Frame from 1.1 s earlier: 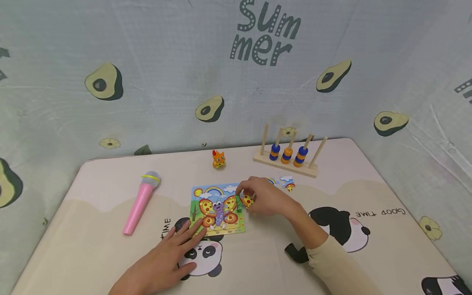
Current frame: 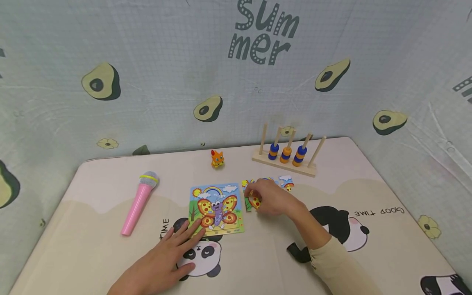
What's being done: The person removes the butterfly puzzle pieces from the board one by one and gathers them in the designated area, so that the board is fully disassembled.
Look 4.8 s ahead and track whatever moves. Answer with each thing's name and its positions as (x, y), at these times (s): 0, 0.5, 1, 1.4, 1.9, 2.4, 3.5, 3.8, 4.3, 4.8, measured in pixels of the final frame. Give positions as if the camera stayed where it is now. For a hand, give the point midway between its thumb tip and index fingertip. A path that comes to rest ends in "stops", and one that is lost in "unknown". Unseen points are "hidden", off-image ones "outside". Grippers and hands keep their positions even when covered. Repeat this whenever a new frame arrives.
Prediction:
right hand: (251, 204) (252, 206) (252, 207) (252, 206) (242, 206) (217, 207) (211, 207) (211, 208) stops

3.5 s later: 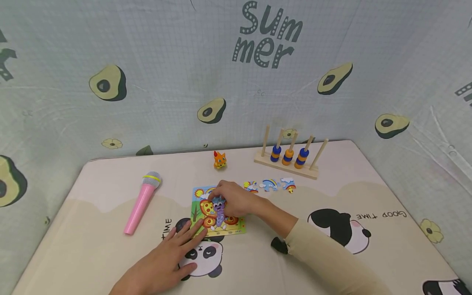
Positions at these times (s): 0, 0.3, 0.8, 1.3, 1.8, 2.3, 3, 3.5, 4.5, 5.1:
puzzle piece with purple butterfly face: (219, 206) (219, 205) (219, 204) (218, 204) (218, 205) (220, 202) (230, 204) (241, 202) (267, 202) (274, 203)
right hand: (213, 208) (213, 208) (212, 210) (211, 211) (210, 212) (212, 210) (224, 208) (235, 205) (262, 202) (271, 202)

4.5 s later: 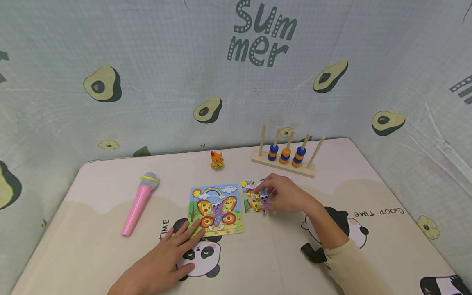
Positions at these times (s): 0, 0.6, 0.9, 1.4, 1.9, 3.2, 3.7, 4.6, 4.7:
right hand: (259, 201) (269, 201) (270, 201) (271, 203) (271, 203) (226, 207) (224, 208) stops

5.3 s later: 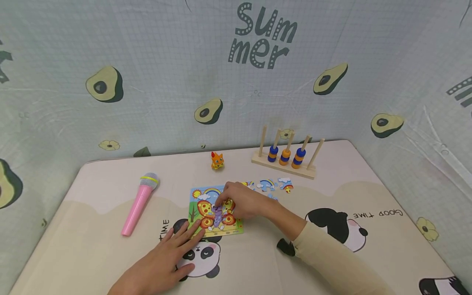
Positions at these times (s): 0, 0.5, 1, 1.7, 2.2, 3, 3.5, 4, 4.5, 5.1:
puzzle piece with yellow wing and purple tab: (229, 205) (228, 205) (228, 204) (233, 204) (244, 203) (261, 199) (271, 199) (280, 199) (290, 199) (293, 199)
right hand: (221, 212) (220, 213) (220, 212) (230, 210) (240, 207) (257, 204) (266, 203) (277, 203) (285, 203) (290, 204)

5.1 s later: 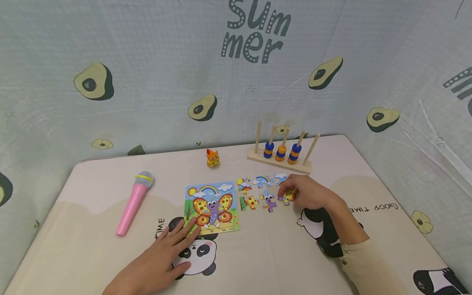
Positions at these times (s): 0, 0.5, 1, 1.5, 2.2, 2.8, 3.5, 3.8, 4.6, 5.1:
right hand: (286, 201) (286, 200) (276, 197) (247, 200) (206, 215) (194, 220) (192, 222) (192, 222) (189, 226) (194, 226)

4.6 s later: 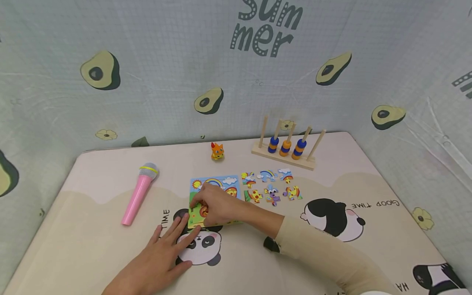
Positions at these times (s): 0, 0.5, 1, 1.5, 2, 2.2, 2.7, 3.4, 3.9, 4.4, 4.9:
green corner puzzle piece with orange wing: (200, 215) (202, 213) (214, 212) (231, 212) (247, 213) (252, 214) (256, 214) (256, 215) (256, 215) (255, 215) hidden
right hand: (194, 218) (199, 218) (211, 217) (227, 214) (245, 214) (249, 215) (253, 218) (253, 219) (253, 219) (246, 215) (224, 212)

